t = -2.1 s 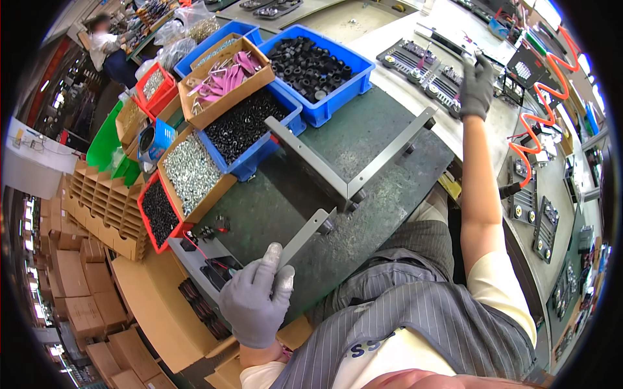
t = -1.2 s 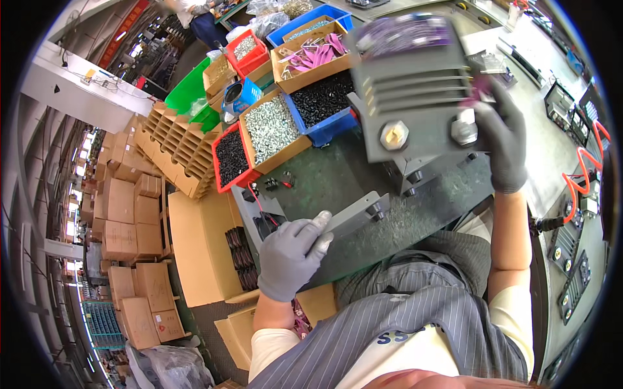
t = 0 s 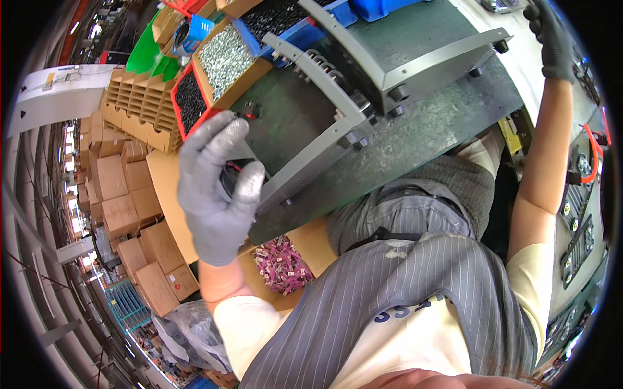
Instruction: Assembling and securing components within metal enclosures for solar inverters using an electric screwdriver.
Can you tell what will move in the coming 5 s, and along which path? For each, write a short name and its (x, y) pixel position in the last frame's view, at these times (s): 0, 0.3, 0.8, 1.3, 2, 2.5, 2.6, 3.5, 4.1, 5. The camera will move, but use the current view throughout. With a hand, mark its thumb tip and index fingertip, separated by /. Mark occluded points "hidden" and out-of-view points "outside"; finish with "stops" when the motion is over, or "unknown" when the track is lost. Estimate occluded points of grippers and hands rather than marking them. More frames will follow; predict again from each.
gray metal enclosure with fan: (428, 70) (428, 70) (439, 76) (442, 76) (443, 74) (442, 73) (444, 73) (439, 79) stops
black vented front panel with circuit board: (501, 5) (501, 5) outside (515, 16) (480, 11) (465, 12) stops
power screwdriver with orange coiled hose: (572, 178) (572, 178) (572, 178) (572, 178) (572, 178) (572, 178) (572, 178) (572, 178) (572, 178) (540, 171)
left hand: (268, 160)/(245, 120) (422, 74)/(425, 35) (437, 96)/(425, 74) (449, 96)/(424, 74) (444, 97)/(419, 73) (438, 104)/(423, 72) (438, 104)/(423, 71) (182, 110)/(178, 104) (197, 100)/(193, 99) (164, 96)/(170, 89)

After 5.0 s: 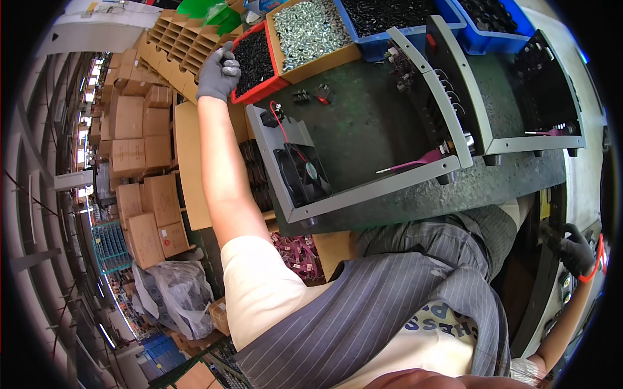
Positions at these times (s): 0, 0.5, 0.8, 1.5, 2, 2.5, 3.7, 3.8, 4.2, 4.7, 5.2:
power screwdriver with orange coiled hose: (560, 243) (559, 244) (561, 245) (558, 254) (567, 285) (529, 248) (541, 260) (543, 258) (567, 239) (568, 227) (567, 225)
left hand: (221, 48)/(229, 42) (226, 46)/(233, 40) (234, 48)/(241, 42) (189, 113)/(197, 122) (444, 220)/(463, 222) (500, 185)/(509, 189) (536, 170)/(534, 171) (537, 167)/(535, 171) (557, 220)/(542, 218) (541, 151)/(532, 122) (540, 151)/(536, 127)
right hand: (564, 244)/(562, 231) (554, 248)/(553, 234) (553, 243)/(553, 232) (549, 246)/(542, 233) (557, 289)/(557, 268) (521, 252)/(505, 230) (524, 289)/(513, 241) (527, 288)/(516, 240) (551, 252)/(542, 219) (553, 246)/(541, 207) (544, 239)/(544, 209)

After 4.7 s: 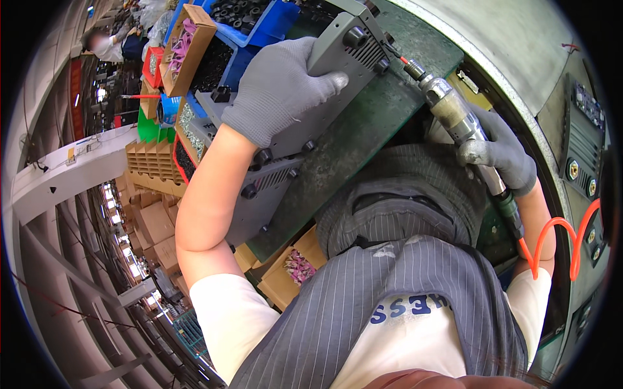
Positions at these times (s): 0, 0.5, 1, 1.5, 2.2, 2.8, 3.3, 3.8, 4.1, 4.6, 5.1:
gray metal enclosure with fan: (316, 97) (316, 101) (307, 98) (307, 98) (307, 98) (307, 98) (333, 83) (341, 71) (305, 97) stops
power screwdriver with orange coiled hose: (459, 119) (456, 119) (457, 162) (449, 166) (439, 192) (461, 153) (465, 112) (467, 105) (473, 154) (452, 177) (438, 184)
left hand: (346, 78)/(325, 59) (341, 80)/(334, 58) (343, 158)/(370, 149) (364, 124)/(383, 115) (353, 106)/(382, 106) (386, 129)/(394, 118) (330, 28)/(315, 49) (333, 38)/(326, 45) (368, 117)/(387, 103) (364, 109)/(379, 103) (354, 100)/(380, 107)
right hand: (470, 155)/(443, 115) (452, 155)/(444, 116) (454, 198)/(450, 152) (444, 197)/(442, 156) (441, 239)/(429, 178) (470, 211)/(448, 147) (483, 161)/(449, 112) (468, 168)/(454, 99) (472, 211)/(462, 136) (457, 228)/(446, 161) (441, 231)/(431, 170)

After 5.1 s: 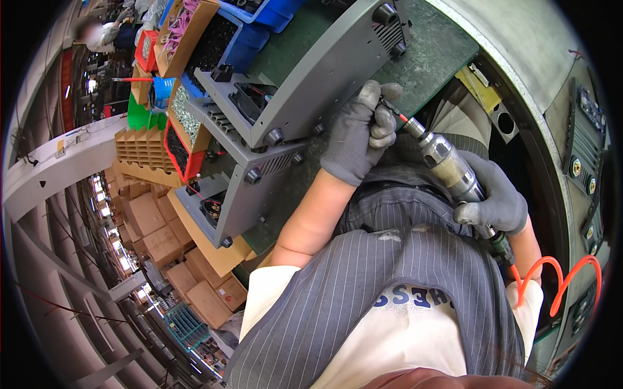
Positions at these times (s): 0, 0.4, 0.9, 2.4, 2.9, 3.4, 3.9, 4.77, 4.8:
gray metal enclosure with fan: (321, 73) (321, 73) (321, 73) (371, 41) (351, 60) stops
power screwdriver with orange coiled hose: (453, 173) (451, 173) (471, 114) (457, 144) (459, 145) (420, 196) (399, 202) (365, 190) (365, 190)
left hand: (369, 82)/(395, 92) (387, 98)/(402, 101) (327, 73)/(295, 34) (375, 24)/(342, 22) (357, 158)/(376, 149) (325, 143)/(351, 137) (312, 151)/(339, 146) (241, 207)/(227, 196) (245, 204)/(231, 192)
right hand: (457, 220)/(443, 159) (457, 220)/(443, 163) (472, 145)/(460, 102) (453, 178)/(449, 135) (456, 175)/(450, 136) (425, 242)/(413, 187) (402, 250)/(392, 193) (369, 228)/(359, 185) (369, 228)/(359, 185)

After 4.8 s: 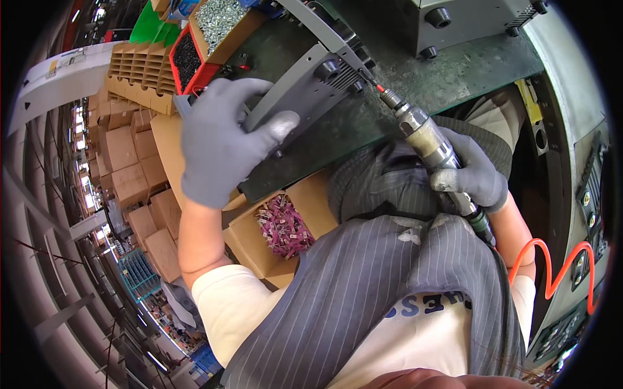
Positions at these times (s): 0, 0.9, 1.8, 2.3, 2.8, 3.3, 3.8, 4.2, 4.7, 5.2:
gray metal enclosure with fan: (292, 102) (320, 95) (309, 100) (309, 100) (309, 100) (309, 100) (309, 100) (354, 73) (309, 96) (309, 96)
power screwdriver with orange coiled hose: (430, 146) (460, 141) (477, 166) (474, 167) (467, 179) (468, 186) (477, 142) (473, 136) (476, 141) (471, 167)
left hand: (286, 116)/(267, 98) (333, 98)/(324, 74) (394, 85)/(411, 87) (391, 85)/(407, 83) (396, 79)/(404, 110) (409, 97)/(403, 118) (375, 39)/(350, 40) (364, 31)/(342, 42) (399, 103)/(414, 89) (379, 77)/(404, 81)
right hand: (433, 187)/(417, 141) (451, 179)/(450, 129) (477, 218)/(463, 154) (479, 223)/(460, 160) (472, 231)/(453, 168) (474, 235)/(456, 180) (486, 200)/(458, 133) (480, 188)/(455, 125) (471, 198)/(464, 122) (469, 216)/(458, 155)

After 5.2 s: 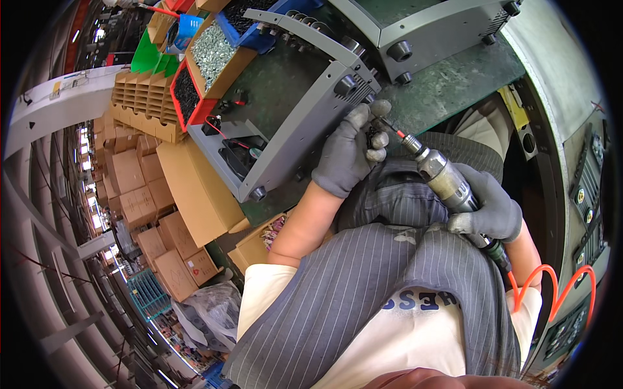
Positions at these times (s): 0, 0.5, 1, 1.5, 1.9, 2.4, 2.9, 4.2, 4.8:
black vented front panel with circuit board: hidden hidden hidden hidden outside outside outside hidden (544, 60)
power screwdriver with orange coiled hose: (450, 185) (442, 186) (438, 161) (436, 158) (442, 154) (455, 159) (455, 163) (521, 161) (536, 155)
left hand: (359, 107)/(383, 108) (364, 112)/(390, 109) (296, 79)/(303, 78) (352, 105)/(366, 91) (331, 86)/(330, 79) (149, 96)/(161, 91) (159, 66)/(160, 51) unknown
right hand: (448, 232)/(439, 174) (446, 230)/(431, 174) (436, 185)/(426, 152) (434, 179)/(426, 147) (435, 184)/(431, 143) (449, 188)/(437, 151) (442, 190)/(434, 155) (548, 153)/(558, 135) (561, 87)/(567, 73)

